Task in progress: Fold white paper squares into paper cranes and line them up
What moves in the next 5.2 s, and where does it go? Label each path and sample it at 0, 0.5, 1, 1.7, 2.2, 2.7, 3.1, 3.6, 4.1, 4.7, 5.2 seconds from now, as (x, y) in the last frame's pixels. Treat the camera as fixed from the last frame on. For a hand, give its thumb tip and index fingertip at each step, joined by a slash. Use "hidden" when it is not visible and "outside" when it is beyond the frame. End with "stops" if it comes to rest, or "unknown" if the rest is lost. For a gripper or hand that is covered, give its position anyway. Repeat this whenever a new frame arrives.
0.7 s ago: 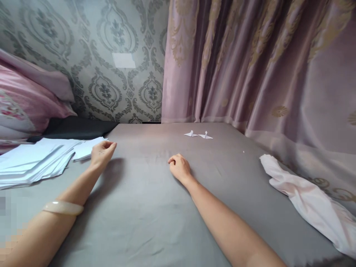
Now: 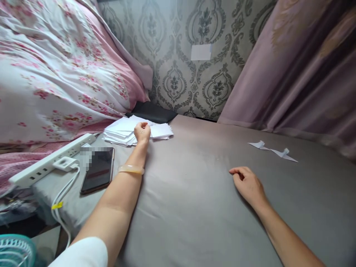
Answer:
white paper square: hidden (162, 129) (161, 129) (169, 117) (220, 163) (215, 167) (219, 167) (222, 177) (220, 175) stops
left hand: (147, 126)/(148, 124) (165, 135)/(157, 127) (162, 131)/(160, 130) (166, 120)/(166, 120) (212, 160)/(210, 156) (208, 164)/(209, 156) (219, 184)/(216, 165) (210, 178)/(210, 182) (214, 172)/(203, 175) (210, 169)/(203, 174) (209, 168)/(203, 173)
right hand: (236, 175)/(230, 173) (235, 174)/(229, 173) (235, 175)/(229, 174) (236, 176)/(228, 174) (231, 177)/(237, 157) (231, 179)/(222, 177) (231, 177)/(224, 174) (237, 191)/(227, 189) (231, 180)/(233, 189) (230, 178)/(235, 188) (231, 176)/(235, 188)

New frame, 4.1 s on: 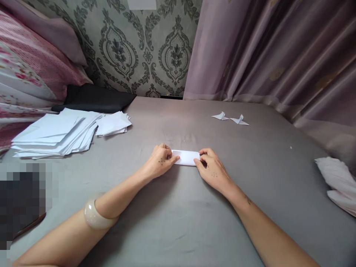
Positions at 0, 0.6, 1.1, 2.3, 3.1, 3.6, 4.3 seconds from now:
left hand: (179, 157)/(169, 164) (176, 154)/(170, 161) (175, 153)/(170, 160) (174, 153)/(170, 161) (175, 153)/(175, 153) (175, 160)/(178, 156) (172, 159)/(180, 161)
right hand: (196, 159)/(199, 167) (196, 157)/(201, 166) (196, 155)/(201, 165) (196, 155)/(201, 164) (194, 156)/(192, 154) (185, 170)/(184, 162) (180, 177)/(186, 163)

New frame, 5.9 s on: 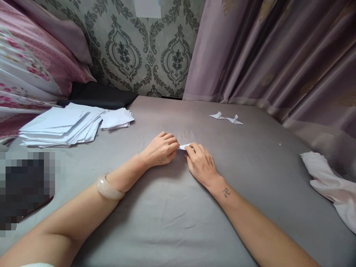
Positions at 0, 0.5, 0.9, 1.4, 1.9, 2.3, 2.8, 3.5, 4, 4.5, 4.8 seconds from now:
white paper square: (184, 148) (185, 152) (185, 154) (183, 153) (183, 154) (182, 154) (182, 154) (183, 153) (184, 152) (182, 154) (182, 155)
left hand: (177, 149)/(178, 150) (178, 155)/(182, 155) (182, 159)/(179, 163) (180, 153)/(175, 161) (179, 153)/(174, 161) (179, 154)/(174, 161) (179, 153)/(174, 160) (178, 153)/(175, 158) (177, 161)/(180, 164) (170, 173)/(173, 173) (168, 176)/(173, 172)
right hand: (190, 154)/(186, 152) (192, 157)/(183, 153) (187, 160)/(185, 162) (189, 153)/(190, 160) (188, 154)/(191, 160) (188, 153)/(191, 159) (188, 153)/(192, 160) (188, 153)/(192, 156) (191, 156)/(182, 156) (193, 167)/(181, 159) (195, 170)/(180, 160)

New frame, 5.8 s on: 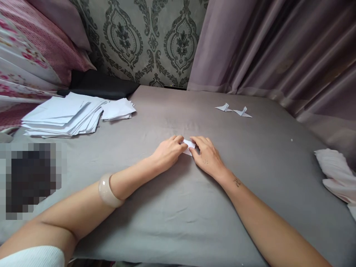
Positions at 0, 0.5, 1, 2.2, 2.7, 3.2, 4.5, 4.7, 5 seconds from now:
left hand: (177, 149)/(185, 151) (185, 149)/(185, 147) (187, 151)/(190, 147) (190, 143)/(188, 139) (184, 144)/(186, 148) (184, 143)/(186, 147) (179, 150)/(180, 155) (176, 151)/(177, 157) (177, 152)/(178, 155)
right hand: (192, 147)/(189, 139) (189, 156)/(191, 152) (190, 157)/(193, 157) (194, 145)/(196, 138) (195, 146)/(193, 149) (195, 146)/(191, 148) (200, 154)/(192, 154) (200, 153)/(190, 150) (197, 153)/(189, 151)

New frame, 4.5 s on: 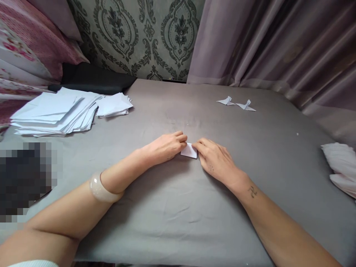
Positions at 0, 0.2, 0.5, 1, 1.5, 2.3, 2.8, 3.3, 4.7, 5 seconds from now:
white paper square: (189, 151) (190, 150) (189, 151) (190, 151) (189, 150) (183, 146) (181, 149) (179, 148) (182, 141) (182, 140)
left hand: (179, 147)/(180, 152) (176, 148)/(178, 154) (178, 149)/(179, 152) (180, 147)/(179, 152) (183, 144)/(183, 139) (190, 142)/(188, 143) stops
right hand: (202, 150)/(193, 151) (202, 149)/(191, 147) (198, 150)/(190, 148) (202, 150)/(195, 152) (198, 144)/(197, 148) (190, 140)/(191, 145) (188, 143)/(191, 145) (189, 145)/(189, 147) (188, 142)/(191, 145) (189, 142)/(190, 145)

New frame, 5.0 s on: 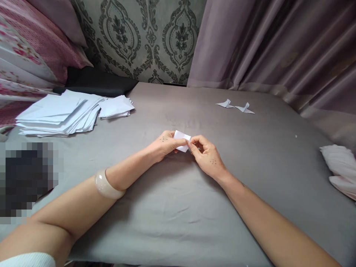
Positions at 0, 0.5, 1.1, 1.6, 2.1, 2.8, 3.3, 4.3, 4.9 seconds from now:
white paper square: (182, 141) (183, 140) (182, 138) (183, 136) (181, 135) (178, 132) (179, 131) (188, 141) (191, 143)
thin white paper strip: hidden hidden hidden hidden (191, 135) (188, 141) (209, 135) (259, 120) (259, 120)
left hand: (189, 143)/(187, 143) (189, 143)/(186, 145) (188, 143)/(186, 144) (189, 145)/(187, 143) (188, 142)/(186, 140) (186, 140)/(182, 138) (182, 132)/(181, 130) (189, 136)/(189, 130) (183, 145)/(186, 147)
right hand: (189, 143)/(190, 146) (190, 142)/(191, 146) (189, 142)/(191, 146) (189, 143)/(191, 146) (189, 141)/(190, 144) (188, 149)/(190, 153) (255, 124)/(251, 122) (196, 145)/(189, 142) (197, 147)/(192, 141)

